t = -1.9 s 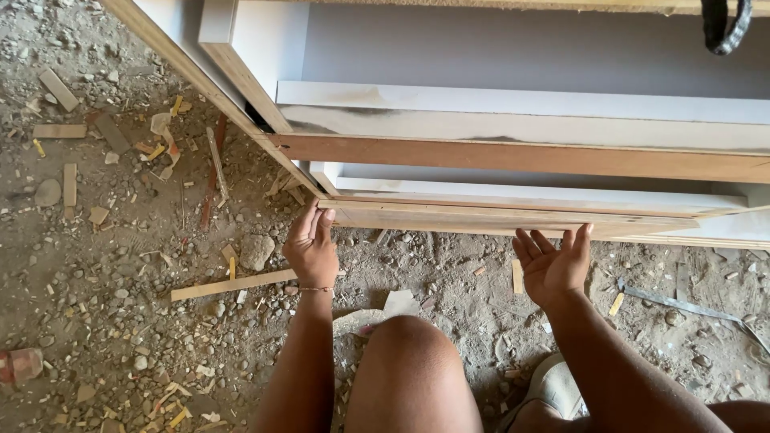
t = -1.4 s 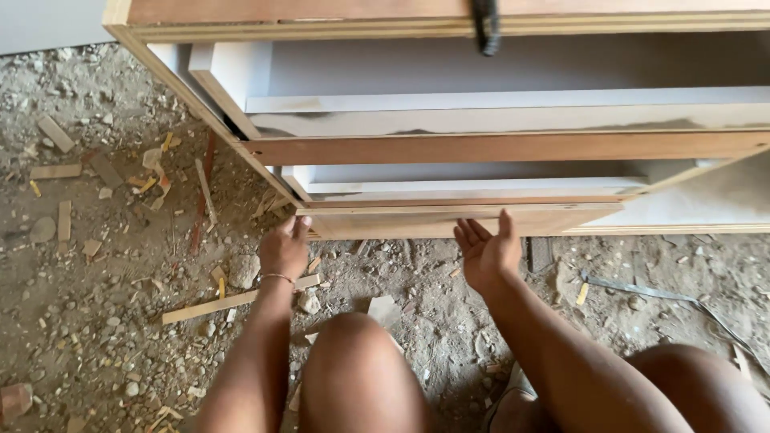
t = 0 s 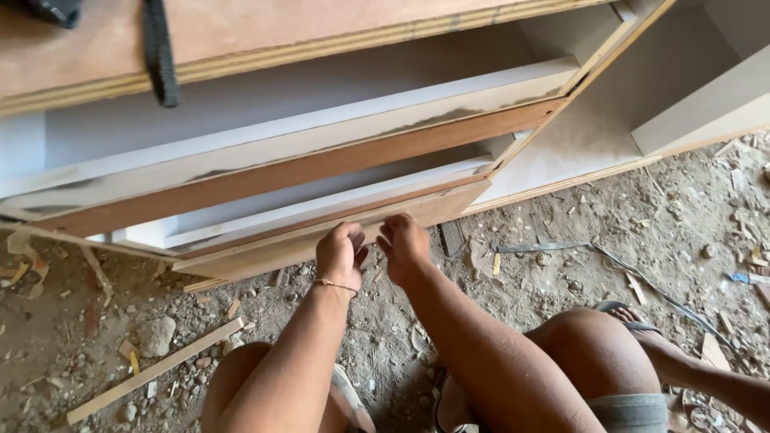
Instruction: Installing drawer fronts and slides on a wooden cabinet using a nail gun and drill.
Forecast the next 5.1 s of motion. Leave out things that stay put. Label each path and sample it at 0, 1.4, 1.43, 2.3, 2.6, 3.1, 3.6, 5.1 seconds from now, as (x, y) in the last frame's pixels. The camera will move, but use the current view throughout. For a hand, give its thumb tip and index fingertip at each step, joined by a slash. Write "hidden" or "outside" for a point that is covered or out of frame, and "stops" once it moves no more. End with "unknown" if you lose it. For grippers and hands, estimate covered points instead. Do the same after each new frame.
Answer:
plywood drawer front panel: (343, 233) (337, 237) (336, 239) (348, 232) (327, 239) (339, 243) (342, 241) (358, 237)
blue pneumatic nail gun with orange hose: hidden (561, 359) (561, 359) (544, 353) (579, 266) (608, 219) (464, 261) (475, 255)
left hand: (354, 227)/(358, 228) (369, 217)/(352, 221) (368, 217)/(356, 220) (361, 214)/(361, 217) (359, 213)/(359, 217) (381, 209)/(380, 211) (367, 209)/(368, 212) (370, 214)/(373, 218)
right hand: (393, 217)/(386, 217) (529, 248)/(528, 226) (528, 264)/(530, 243) (523, 368)/(525, 363) (576, 281)/(580, 273) (589, 201)/(602, 204) (448, 259)/(449, 254) (457, 255)/(456, 247)

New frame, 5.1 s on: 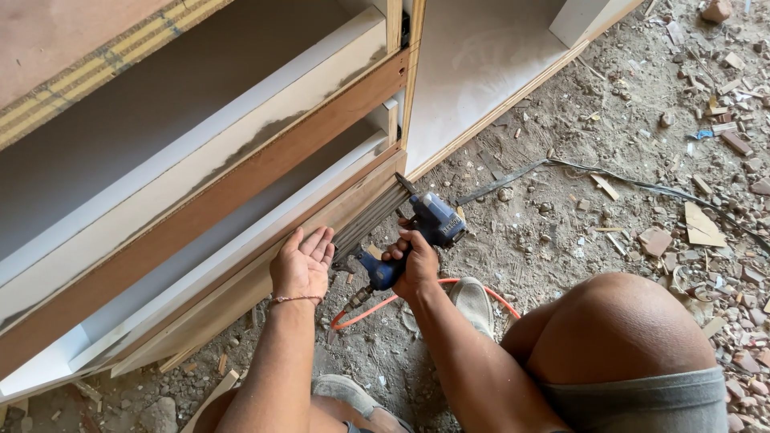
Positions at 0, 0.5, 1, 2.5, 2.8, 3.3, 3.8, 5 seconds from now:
plywood drawer front panel: (267, 269) (268, 270) (267, 271) (266, 274) (254, 274) (275, 254) (277, 249) (295, 228)
blue pneumatic nail gun with orange hose: (407, 230) (407, 230) (407, 230) (398, 253) (313, 310) (219, 396) (197, 391) (196, 393)
left hand: (296, 230)/(308, 229) (297, 229)/(312, 228) (297, 230)/(312, 229) (295, 230)/(311, 228) (271, 271)/(278, 267) (197, 352)/(170, 344) (183, 324)/(173, 322) (212, 325)/(205, 319)
right hand: (403, 231)/(401, 223) (404, 231)/(401, 222) (402, 232)/(402, 226) (395, 250)/(397, 242) (319, 308)/(320, 290) (275, 406)/(244, 380) (262, 395)/(239, 365) (268, 387)/(236, 366)

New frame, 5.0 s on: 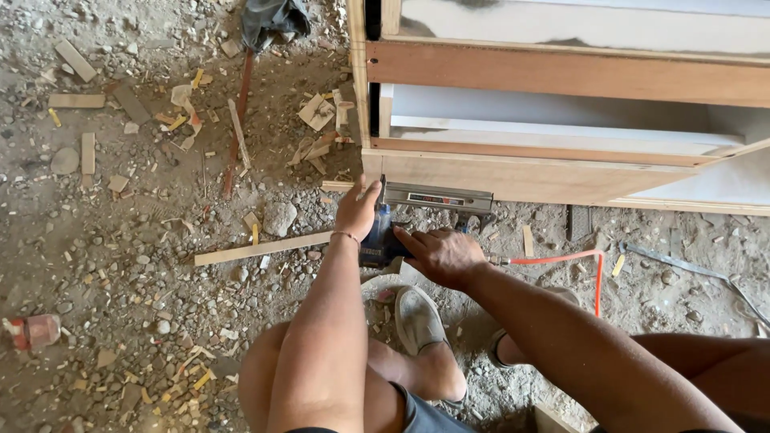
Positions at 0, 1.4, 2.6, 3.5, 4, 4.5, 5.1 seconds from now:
right hand: (402, 264)/(397, 228) (399, 261)/(405, 215) stops

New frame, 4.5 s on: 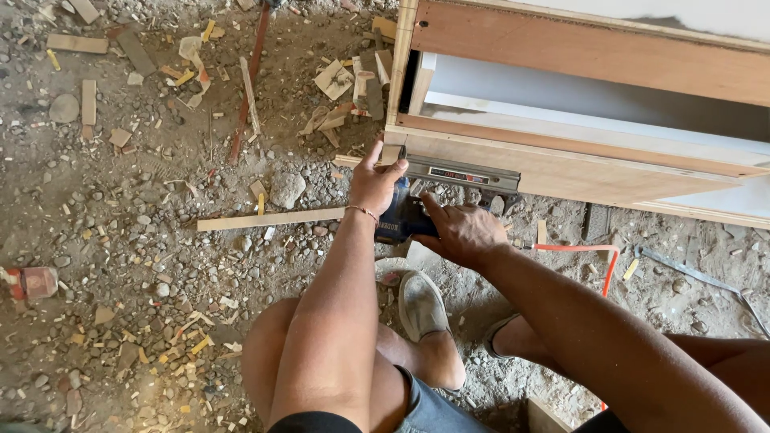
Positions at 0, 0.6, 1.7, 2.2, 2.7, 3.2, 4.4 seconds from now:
plywood drawer front panel: (551, 170) (550, 170) (548, 165) (535, 172) stops
blue pneumatic nail gun with orange hose: (433, 201) (432, 201) (430, 198) (455, 228) (548, 249) (569, 242) (613, 262)
left hand: (406, 163)/(382, 138) (404, 163)/(378, 142) (403, 160)/(376, 133) (417, 177)/(376, 147) (391, 163)/(379, 162) (386, 171)/(375, 166) (586, 196)/(551, 146)
right hand: (416, 242)/(426, 194) (414, 242)/(424, 195) (411, 238)/(423, 195) (457, 256)/(455, 214) (553, 278)/(570, 245) (569, 266)/(580, 248) (625, 261)/(609, 263)

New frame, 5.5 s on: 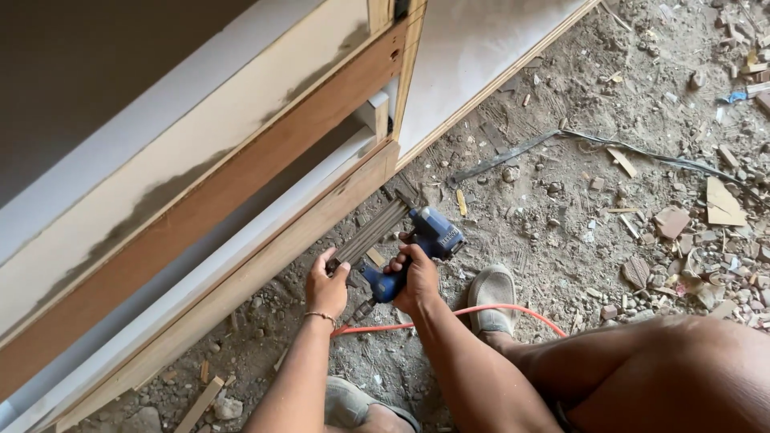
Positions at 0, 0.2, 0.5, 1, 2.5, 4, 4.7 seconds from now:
left hand: (346, 263)/(334, 248) (345, 262)/(333, 247) (341, 260)/(326, 246) (334, 268)/(320, 257) (330, 250)/(318, 245) stops
right hand: (403, 246)/(402, 237) (403, 242)/(401, 233) (401, 244)/(399, 234) (391, 255)/(390, 252) (391, 238)/(390, 230) stops

